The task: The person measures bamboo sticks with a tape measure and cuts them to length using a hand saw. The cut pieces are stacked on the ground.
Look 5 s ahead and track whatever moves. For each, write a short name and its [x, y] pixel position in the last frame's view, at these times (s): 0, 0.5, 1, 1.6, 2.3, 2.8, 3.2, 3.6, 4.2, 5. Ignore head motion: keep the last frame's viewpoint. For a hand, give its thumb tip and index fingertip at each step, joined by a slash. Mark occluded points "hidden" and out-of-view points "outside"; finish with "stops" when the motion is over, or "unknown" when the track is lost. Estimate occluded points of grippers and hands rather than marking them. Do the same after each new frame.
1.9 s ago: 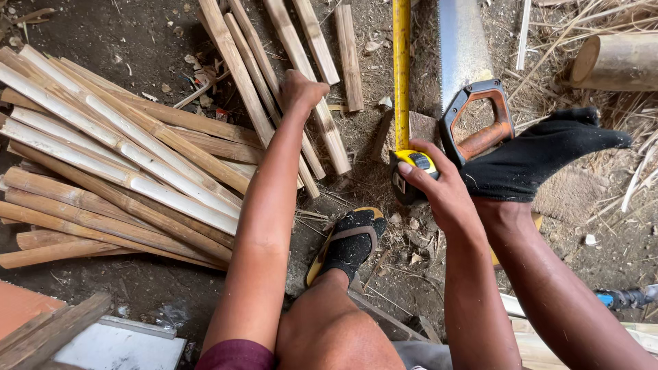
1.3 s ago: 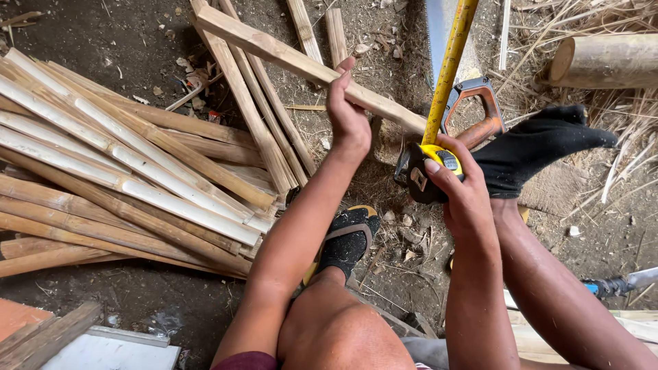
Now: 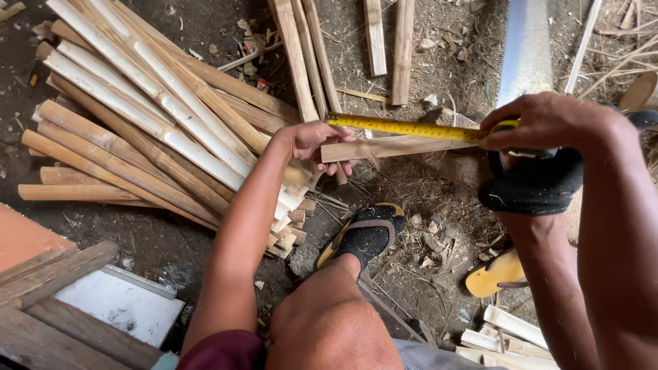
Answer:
yellow and black tape measure: [506, 136] [499, 123] [499, 126] [490, 138] [493, 137] [429, 131] [395, 120] [371, 160] stops
hand saw with orange and black handle: [526, 62] [526, 62] [526, 62] [526, 62] [526, 62] [526, 62] [526, 62] [536, 47] [600, 32] [460, 98]
split bamboo stick: [432, 145] [429, 139] [432, 123] [449, 124] [448, 124] [373, 45] [390, 39] [429, 41] [438, 46] [430, 123]
left hand: [351, 135]/[357, 159] [362, 105]/[357, 155] [378, 112]/[360, 145] [412, 115]/[393, 142] [446, 128]/[414, 145] [397, 22]/[374, 60] [388, 41]/[371, 76] [398, 57]/[375, 91] [397, 68]/[377, 98] [434, 123]/[401, 133]
right hand: [487, 146]/[486, 134] [475, 136]/[471, 121] [480, 129]/[490, 118] [478, 131]/[500, 139] [480, 136]/[499, 139] [402, 136]/[407, 101] [445, 94]/[475, 71] [541, 115]/[590, 95] [607, 95]/[615, 79] [441, 191]/[448, 192]

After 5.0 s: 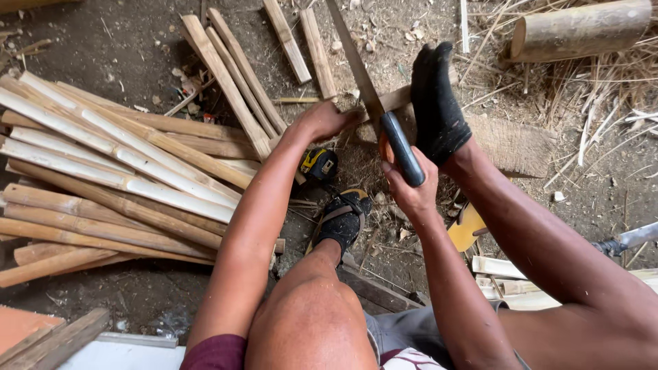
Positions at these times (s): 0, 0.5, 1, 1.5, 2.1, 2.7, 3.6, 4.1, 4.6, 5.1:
hand saw with orange and black handle: [364, 82] [361, 90] [388, 165] [392, 183] [390, 155] [387, 170] [342, 72] [349, 87] [382, 151] [395, 187]
left hand: [362, 113]/[339, 131] [357, 115]/[331, 138] [359, 117]/[330, 142] [360, 120]/[329, 142] [360, 119]/[331, 145] [355, 118]/[331, 145] [353, 111]/[335, 145] [357, 114]/[334, 142] [354, 112]/[329, 140] [350, 114]/[328, 139]
right hand: [385, 169]/[392, 168] [379, 178]/[385, 178] [415, 255]/[418, 238] [420, 271]/[420, 249] [401, 232]/[404, 218] [400, 180]/[399, 168] [365, 149]/[373, 145] [373, 176]/[380, 172] [394, 176]/[396, 160] [388, 178]/[390, 160]

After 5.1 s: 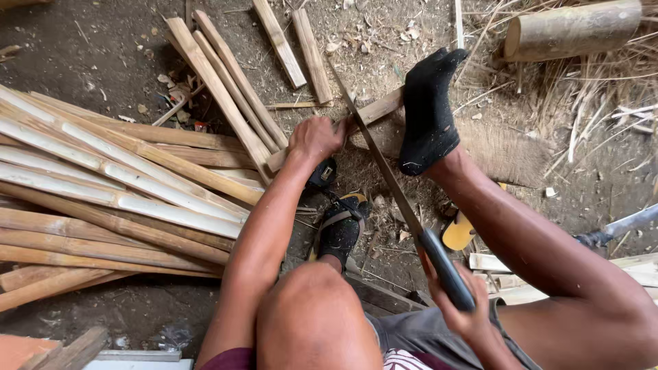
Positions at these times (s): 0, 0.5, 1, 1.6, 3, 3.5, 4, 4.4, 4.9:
hand saw with orange and black handle: [395, 189] [390, 186] [383, 168] [390, 187] [423, 52] [458, 27] [437, 30] [403, 30] [428, 52]
split bamboo stick: [350, 123] [346, 126] [353, 132] [349, 127] [329, 81] [358, 73] [269, 61] [242, 74] [252, 66]
short bamboo offcut: hidden hidden hidden hidden [408, 65] [400, 68] [287, 22] [276, 69] [274, 69]
left hand: [347, 122]/[326, 147] [350, 119]/[326, 142] [351, 125]/[326, 146] [345, 124]/[325, 146] [338, 95]/[338, 64] [368, 85]/[377, 51] [295, 63]/[277, 62] [247, 55]/[241, 55] [218, 106]/[221, 116]
right hand: [387, 182]/[388, 165] [426, 281]/[422, 263] [395, 219]/[397, 212] [422, 282]/[419, 272] [416, 139]/[420, 143] [425, 112]/[429, 113] [416, 115]/[423, 115] [391, 111]/[402, 106] [396, 132]/[412, 109]

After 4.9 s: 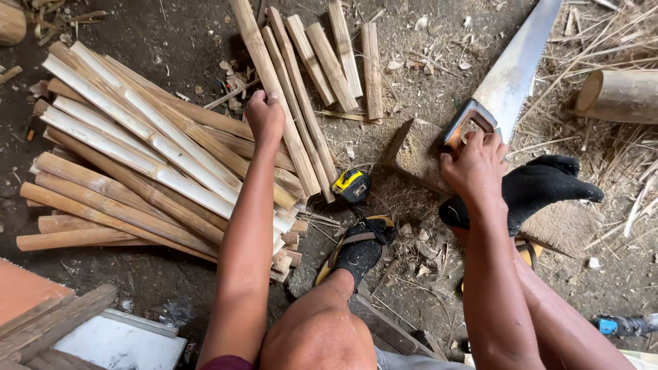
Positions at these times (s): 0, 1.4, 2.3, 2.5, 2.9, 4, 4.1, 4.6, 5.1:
yellow and black tape measure: [352, 185] [352, 185] [352, 185] [352, 185] [352, 185] [417, 182] [403, 176] [393, 160] [461, 143]
hand saw with orange and black handle: [508, 80] [541, 55] [569, 94] [563, 95] [539, 100] stops
split bamboo stick: [275, 95] [357, 70] [418, 123] [417, 118] [411, 110] [379, 148] [379, 153] [379, 153] [371, 151]
left hand: [274, 88]/[274, 98] [351, 102]/[343, 83] [414, 142]/[413, 116] [413, 136]/[406, 110] [406, 130]/[400, 99] [386, 156]/[383, 136] [377, 145]/[380, 147] [374, 155]/[371, 152] [276, 164]/[269, 172]
right hand: [448, 154]/[472, 134] [494, 127]/[510, 106] [491, 175]/[529, 135] [492, 175]/[518, 137] [449, 160]/[454, 148] [446, 189]/[423, 161] [409, 191]/[409, 156] [386, 171]/[382, 147] [434, 154]/[443, 145]

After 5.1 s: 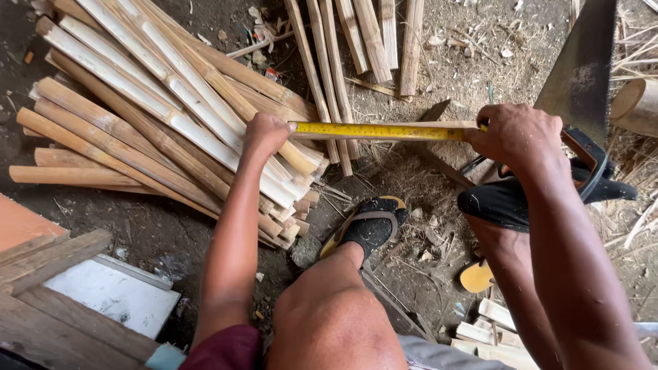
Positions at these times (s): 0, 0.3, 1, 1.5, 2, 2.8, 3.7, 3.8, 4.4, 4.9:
yellow and black tape measure: [496, 134] [495, 128] [495, 133] [499, 136] [503, 137] [520, 124] [495, 157] [486, 166] [448, 201] [448, 201]
hand saw with orange and black handle: [578, 87] [578, 87] [578, 87] [578, 87] [578, 87] [578, 87] [578, 87] [578, 87] [578, 87] [620, 77]
split bamboo stick: [396, 129] [394, 133] [411, 126] [407, 128] [411, 130] [394, 129] [393, 87] [397, 84] [429, 121] [417, 121]
left hand: [295, 129]/[286, 136] [285, 116]/[282, 121] [401, 124]/[397, 136] [398, 135]/[384, 145] [396, 136]/[379, 146] [365, 137]/[350, 148] [366, 99]/[360, 113] [368, 96]/[360, 112] [419, 127]/[400, 139] [404, 128]/[387, 143]
right hand: [465, 141]/[476, 133] [469, 137]/[482, 129] [471, 133]/[485, 128] [477, 141]/[488, 129] [479, 142]/[488, 128] [496, 128]/[507, 115] [464, 170]/[477, 152] [453, 179]/[469, 155] [509, 179]/[516, 159] [584, 121]/[592, 127]

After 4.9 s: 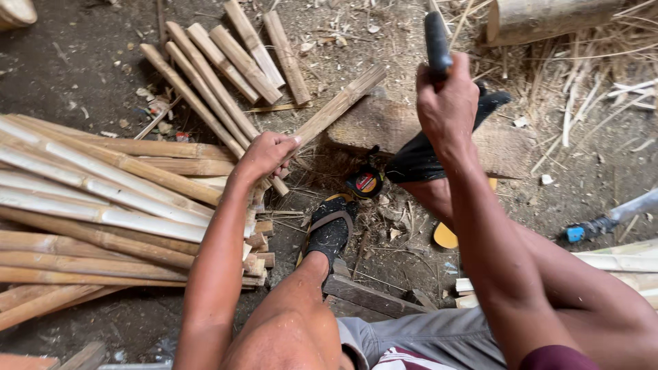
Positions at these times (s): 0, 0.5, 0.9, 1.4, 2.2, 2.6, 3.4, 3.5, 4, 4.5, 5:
hand saw with orange and black handle: [436, 26] [356, 86] [337, 92] [326, 101] [327, 109] [331, 121] [353, 167] [372, 203] [372, 199] [366, 176] [361, 165]
split bamboo stick: [308, 131] [348, 123] [339, 129] [330, 132] [332, 142] [328, 137] [330, 140] [327, 139] [331, 135] [333, 135] [336, 140]
left hand: [299, 142]/[291, 161] [343, 126]/[332, 140] [338, 126]/[324, 142] [333, 133]/[326, 141] [334, 139]/[319, 156] [332, 137]/[319, 150] [332, 135]/[320, 153] [330, 131]/[316, 157] [335, 134]/[320, 152] [339, 142]/[322, 150] [339, 136]/[321, 148]
right hand: [425, 74]/[437, 75] [381, 161]/[387, 155] [364, 168]/[367, 170] [357, 192]/[358, 188] [358, 204]/[359, 193] [348, 206]/[356, 202] [368, 158]/[371, 150] [376, 148]/[380, 141] [379, 141]/[384, 134] [386, 140]/[391, 131] [379, 154]/[382, 153]

